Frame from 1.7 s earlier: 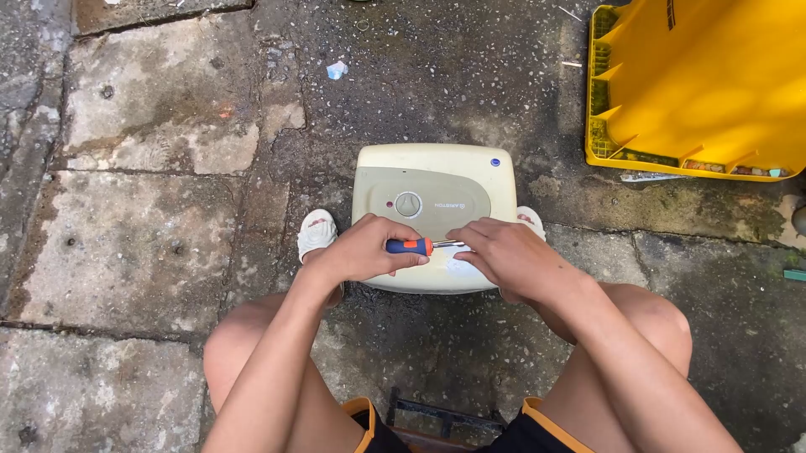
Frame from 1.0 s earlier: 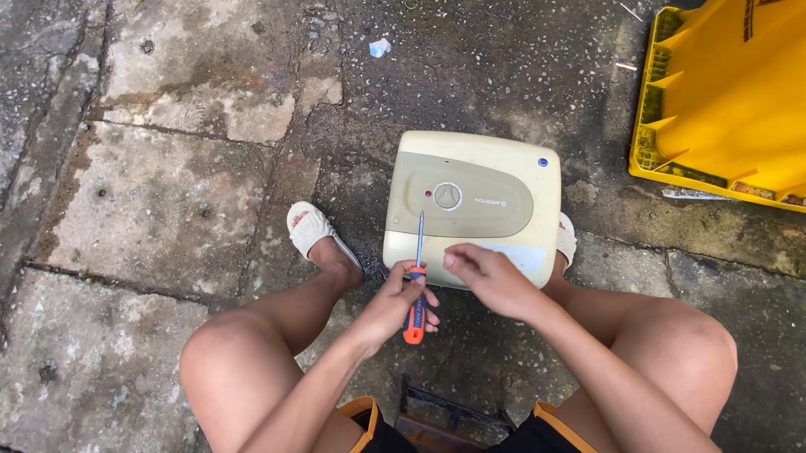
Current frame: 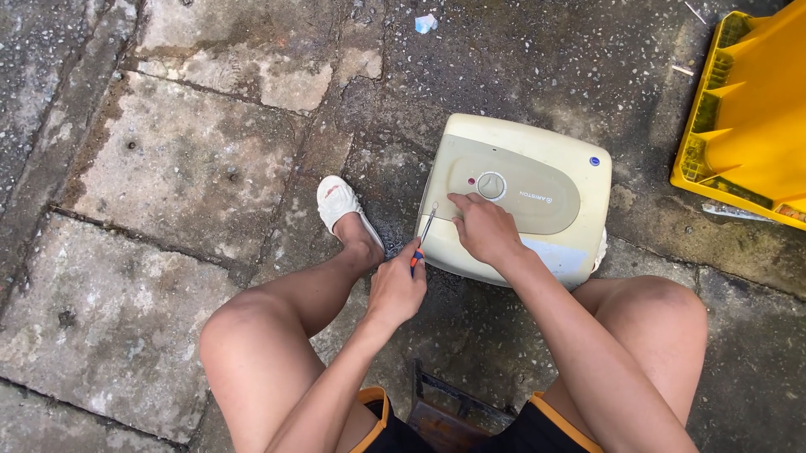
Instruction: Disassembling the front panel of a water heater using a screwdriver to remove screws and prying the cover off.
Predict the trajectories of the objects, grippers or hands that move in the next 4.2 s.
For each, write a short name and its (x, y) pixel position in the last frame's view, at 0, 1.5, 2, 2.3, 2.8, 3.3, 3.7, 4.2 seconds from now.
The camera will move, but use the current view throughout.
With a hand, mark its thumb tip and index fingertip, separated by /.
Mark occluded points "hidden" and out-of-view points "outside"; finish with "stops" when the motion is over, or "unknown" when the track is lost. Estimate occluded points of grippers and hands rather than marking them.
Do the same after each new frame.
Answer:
orange and blue screwdriver: (419, 249) (425, 231) (426, 229) (429, 230) (430, 225) (425, 236) (429, 220) (426, 237)
left hand: (419, 262)/(419, 242) (423, 247)/(422, 235) (424, 251)/(423, 238) (427, 250)/(426, 239) (428, 252)/(422, 241) (423, 273)/(422, 245) (434, 239)/(428, 240) (427, 275)/(425, 245)
right hand: (460, 219)/(452, 198) (454, 213)/(439, 197) (453, 213)/(439, 197) (453, 213)/(438, 198) stops

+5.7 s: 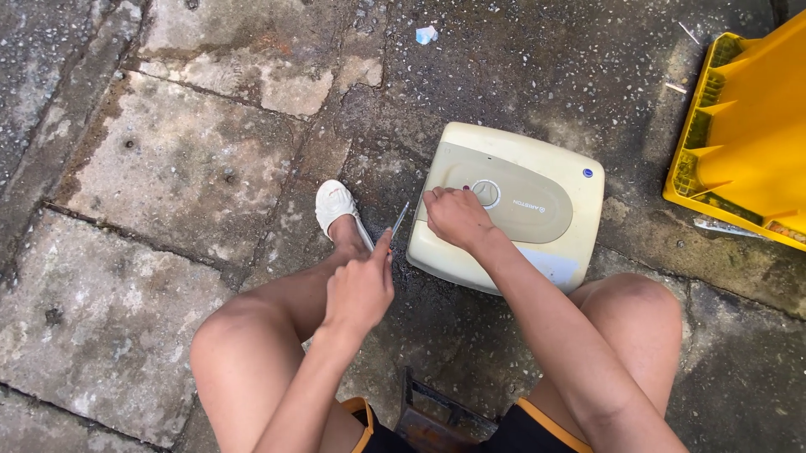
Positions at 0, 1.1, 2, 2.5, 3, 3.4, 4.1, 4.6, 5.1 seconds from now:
orange and blue screwdriver: (392, 237) (453, 117) (478, 84) (463, 76) (466, 81) (442, 71) (427, 73) (454, 74) (459, 71)
left hand: (385, 261)/(391, 232) (468, 133)/(471, 93) (441, 169)/(438, 149) (439, 172)/(439, 150) (439, 166)/(437, 149) stops
right hand: (432, 212)/(435, 209) (469, 126)/(462, 102) (472, 90)/(478, 81) (458, 82)/(461, 73) (460, 77)/(463, 81) (436, 83)/(440, 74) (426, 82)/(429, 79) (450, 76)/(456, 76) (452, 78)/(458, 75)

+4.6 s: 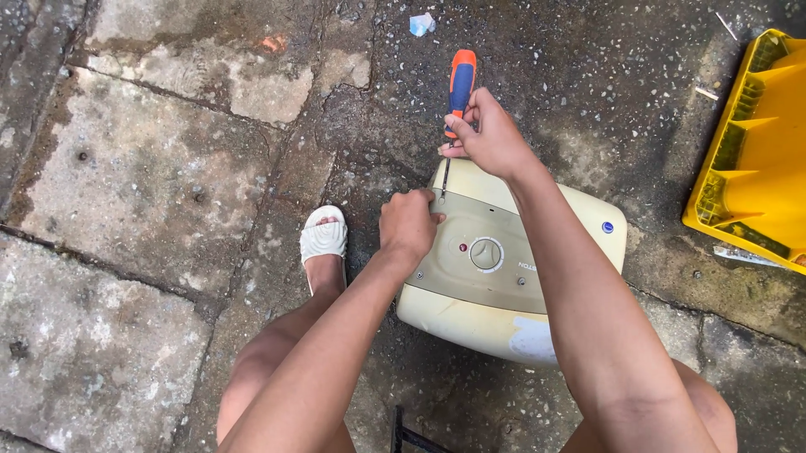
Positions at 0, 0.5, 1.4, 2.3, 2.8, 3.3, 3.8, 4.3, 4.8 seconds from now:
orange and blue screwdriver: (456, 113) (462, 115) (469, 126) (508, 139) (513, 148) (511, 140) (511, 146) (463, 119) (462, 117)
right hand: (451, 117)/(458, 114) (453, 125)/(461, 118) (460, 125)/(467, 128) (485, 136)/(491, 133) (485, 160)/(506, 143) (485, 146)/(506, 140) (491, 141)/(505, 144) (438, 135)/(467, 118) (441, 128)/(456, 113)

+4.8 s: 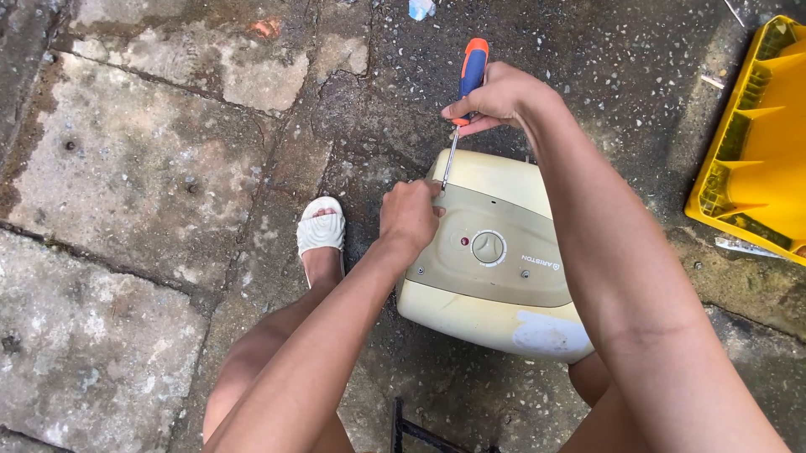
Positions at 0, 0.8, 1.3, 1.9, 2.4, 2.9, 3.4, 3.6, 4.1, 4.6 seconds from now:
orange and blue screwdriver: (466, 103) (462, 114) (462, 113) (457, 119) (448, 115) (444, 115) (457, 127) (470, 137) (423, 136) (426, 131)
small metal screw: (443, 189) hidden hidden hidden (435, 197) (434, 195) hidden hidden hidden (419, 208)
left hand: (434, 211)/(438, 192) (452, 167)/(448, 171) (448, 169)/(448, 173) (443, 175)/(440, 177) (447, 170)/(438, 179) (447, 173)/(426, 177) (444, 183)/(438, 183) (436, 193)/(429, 194) (429, 186)/(407, 197) (418, 219)/(411, 192)
right hand: (443, 115)/(459, 99) (445, 24)/outside outside/(440, 4) (399, 39)/(436, 83) (422, 16)/(433, 57) (428, 14)/(441, 56) (461, 12)/(476, 38) (430, 59)/(439, 119) (406, 35)/(419, 76) (416, 47)/(422, 74)

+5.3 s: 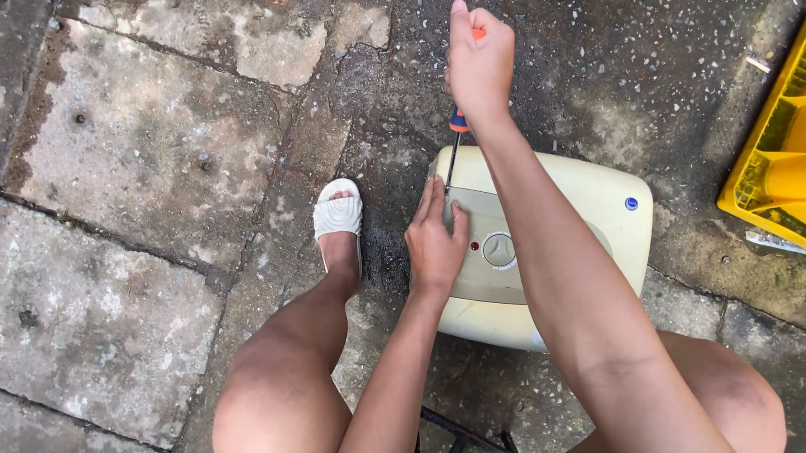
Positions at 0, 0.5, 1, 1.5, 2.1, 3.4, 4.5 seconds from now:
orange and blue screwdriver: (460, 116) (456, 112) (679, 169) (787, 395) (555, 274) (632, 253) (695, 295)
small metal screw: (447, 193) (447, 197) hidden hidden hidden (470, 201) (632, 245)
left hand: (453, 206)/(440, 179) (450, 202)/(442, 182) (452, 191)/(444, 187) (451, 177)/(454, 186) (421, 174)/(436, 167) (470, 212)/(481, 199) (625, 258)/(633, 224)
right hand: (459, 0)/(464, 47) (447, 22)/(452, 49) outside/(759, 63) outside (548, 266)/(522, 243) (604, 258)/(603, 251) (650, 274)/(633, 256)

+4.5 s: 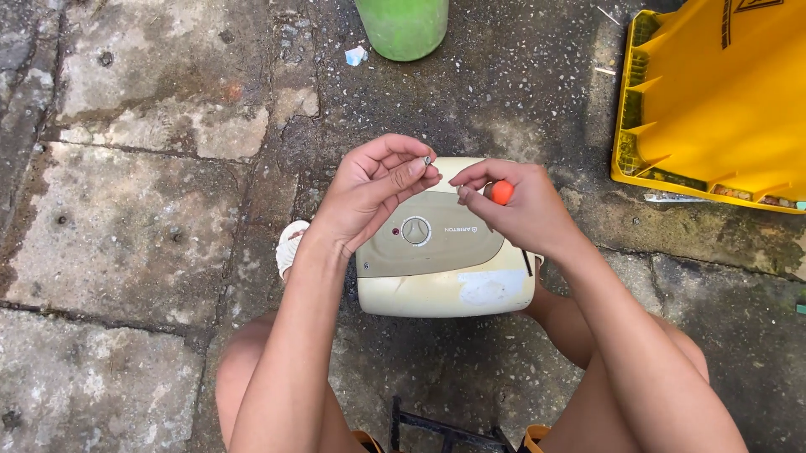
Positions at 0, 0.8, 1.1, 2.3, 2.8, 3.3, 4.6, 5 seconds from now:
orange and blue screwdriver: (504, 198) (523, 206) (515, 209) (510, 216) (521, 225) (532, 233) (468, 150) (439, 156)
small metal screw: (428, 161) (476, 173) (468, 178) (464, 205) (463, 223) hidden (451, 220) (451, 220)
left hand: (423, 168)/(427, 149) (468, 183)/(467, 169) (461, 176)/(459, 165) (459, 207)/(450, 183) (412, 184)/(403, 174) (447, 213)/(450, 200) (389, 139)/(375, 142) (376, 148)/(358, 152)
right hand: (473, 191)/(459, 183) (478, 180)/(484, 172) (469, 177)/(474, 175) (471, 210)/(467, 196) (470, 230)/(465, 222) (536, 146)/(523, 149) (545, 125)/(545, 128) (514, 136)/(501, 133)

